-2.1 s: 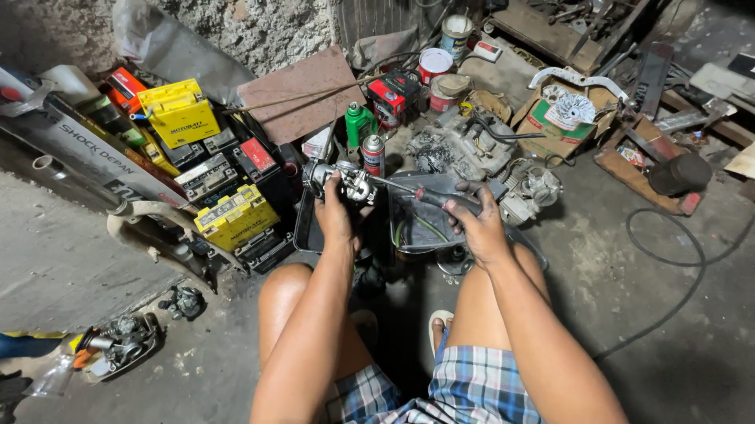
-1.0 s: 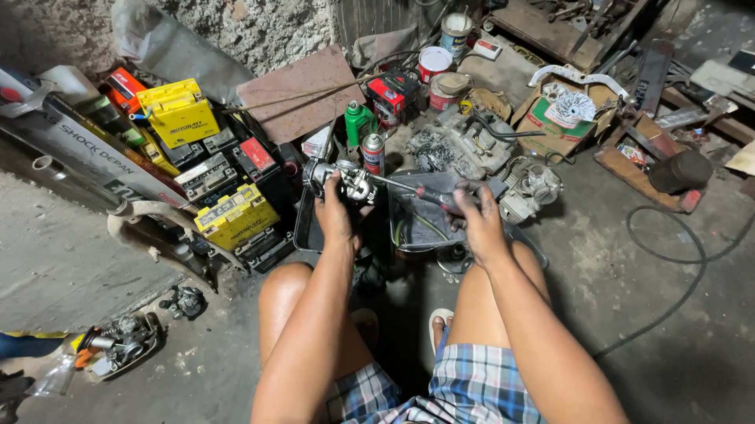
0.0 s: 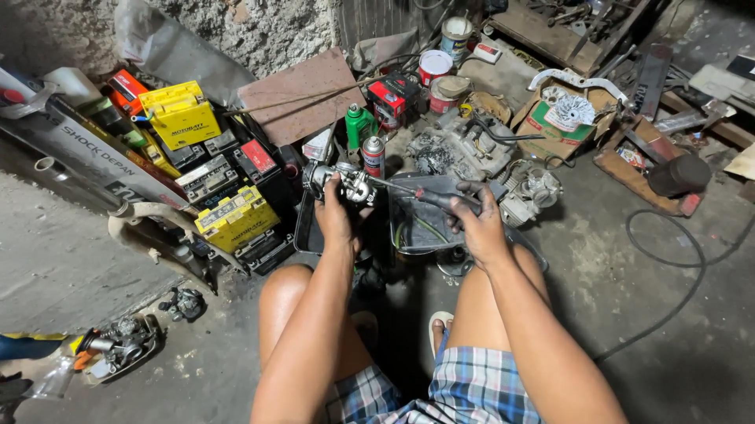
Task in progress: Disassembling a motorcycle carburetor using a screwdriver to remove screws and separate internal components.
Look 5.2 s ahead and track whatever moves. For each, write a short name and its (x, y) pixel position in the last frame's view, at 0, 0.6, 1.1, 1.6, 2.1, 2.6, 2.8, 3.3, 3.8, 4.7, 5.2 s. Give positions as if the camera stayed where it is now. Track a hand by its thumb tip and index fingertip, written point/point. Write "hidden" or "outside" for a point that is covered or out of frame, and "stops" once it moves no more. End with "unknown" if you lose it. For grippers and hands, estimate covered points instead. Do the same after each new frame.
right hand: (452, 199)/(459, 187) (463, 194)/(456, 196) (452, 199)/(457, 189) (465, 191)/(459, 190) (453, 199)/(457, 189) (452, 199)/(458, 190) (461, 192)/(460, 190) (447, 202)/(463, 184) (464, 190)/(460, 187) (452, 199)/(459, 188) (466, 192)/(458, 190)

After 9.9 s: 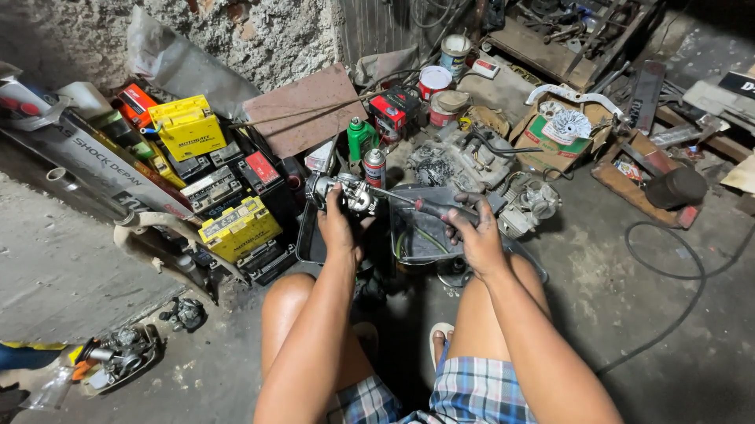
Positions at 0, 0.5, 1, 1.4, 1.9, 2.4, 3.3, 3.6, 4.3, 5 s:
right hand: (450, 211)/(457, 199) (461, 203)/(456, 205) (464, 202)/(457, 204) (459, 202)/(453, 203) (448, 213)/(458, 198) (464, 202)/(456, 203) (461, 202)/(457, 201) (448, 211)/(457, 197) (455, 206)/(459, 198) (461, 202)/(458, 201)

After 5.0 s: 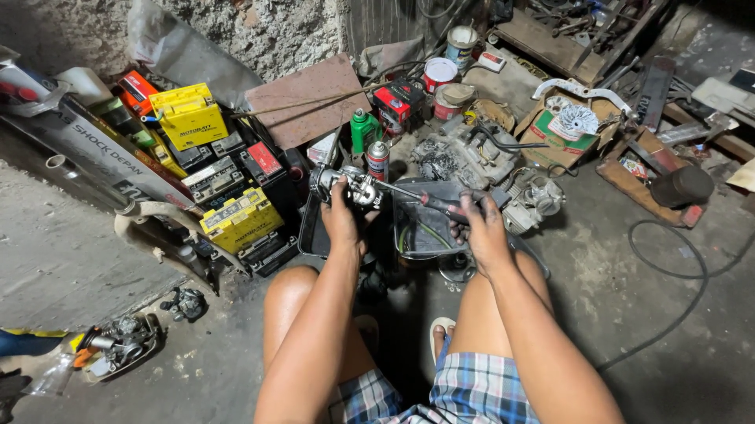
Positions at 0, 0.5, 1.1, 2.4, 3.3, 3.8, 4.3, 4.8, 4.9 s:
right hand: (466, 196)/(463, 195) (466, 197)/(460, 198) (468, 194)/(462, 195) (465, 196)/(459, 199) (471, 194)/(464, 195) (460, 194)/(463, 192) (461, 196)/(459, 199) (452, 202)/(457, 196) (463, 194)/(457, 201)

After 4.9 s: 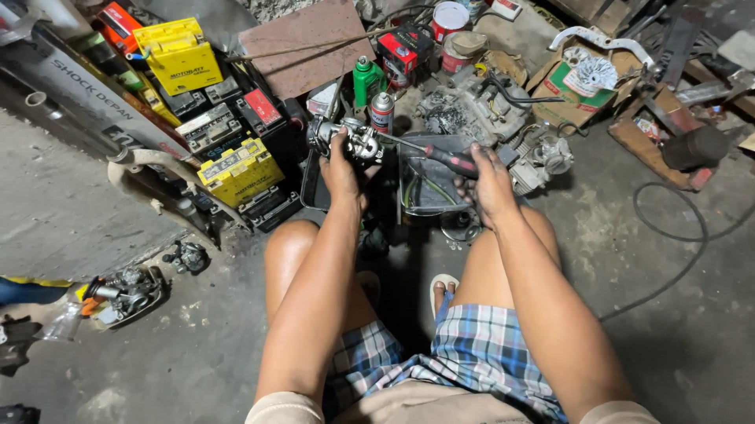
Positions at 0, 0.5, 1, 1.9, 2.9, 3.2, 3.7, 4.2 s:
right hand: (474, 147)/(467, 155) (463, 152)/(470, 145) (475, 148)/(469, 154) (470, 150)/(468, 153) (461, 155)/(469, 149) (464, 154)/(469, 151) (475, 153)/(469, 154) (463, 157)/(473, 146)

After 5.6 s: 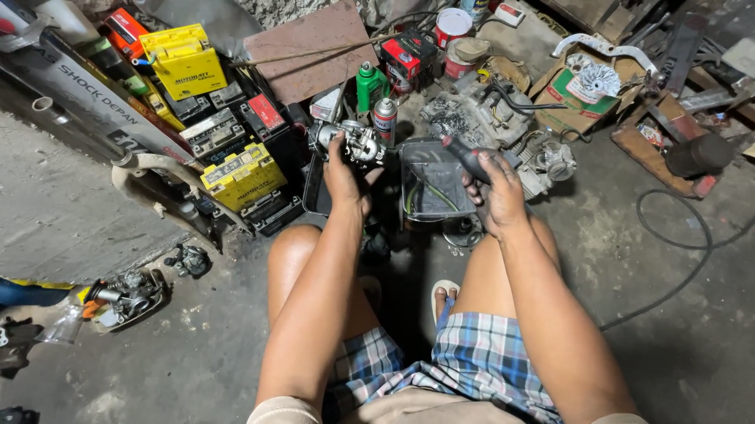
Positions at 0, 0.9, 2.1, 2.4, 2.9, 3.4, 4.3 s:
silver metal carburetor: (348, 141) (367, 147) (373, 142) (376, 141) (372, 141) (372, 140) (387, 137)
screwdriver with black and red handle: (447, 141) (429, 144) (468, 135) (468, 137) (486, 132) (490, 128) (428, 150)
left hand: (341, 126)/(342, 144) (370, 130)/(353, 143) (371, 129)/(349, 150) (377, 129)/(350, 152) (374, 129)/(348, 153) (372, 129)/(348, 153) (384, 134)/(367, 148)
right hand: (482, 153)/(475, 156) (401, 145)/(406, 147) (446, 152)/(449, 148) (443, 159)/(448, 153) (466, 149)/(470, 143) (467, 140)/(471, 139) (390, 175)/(413, 140)

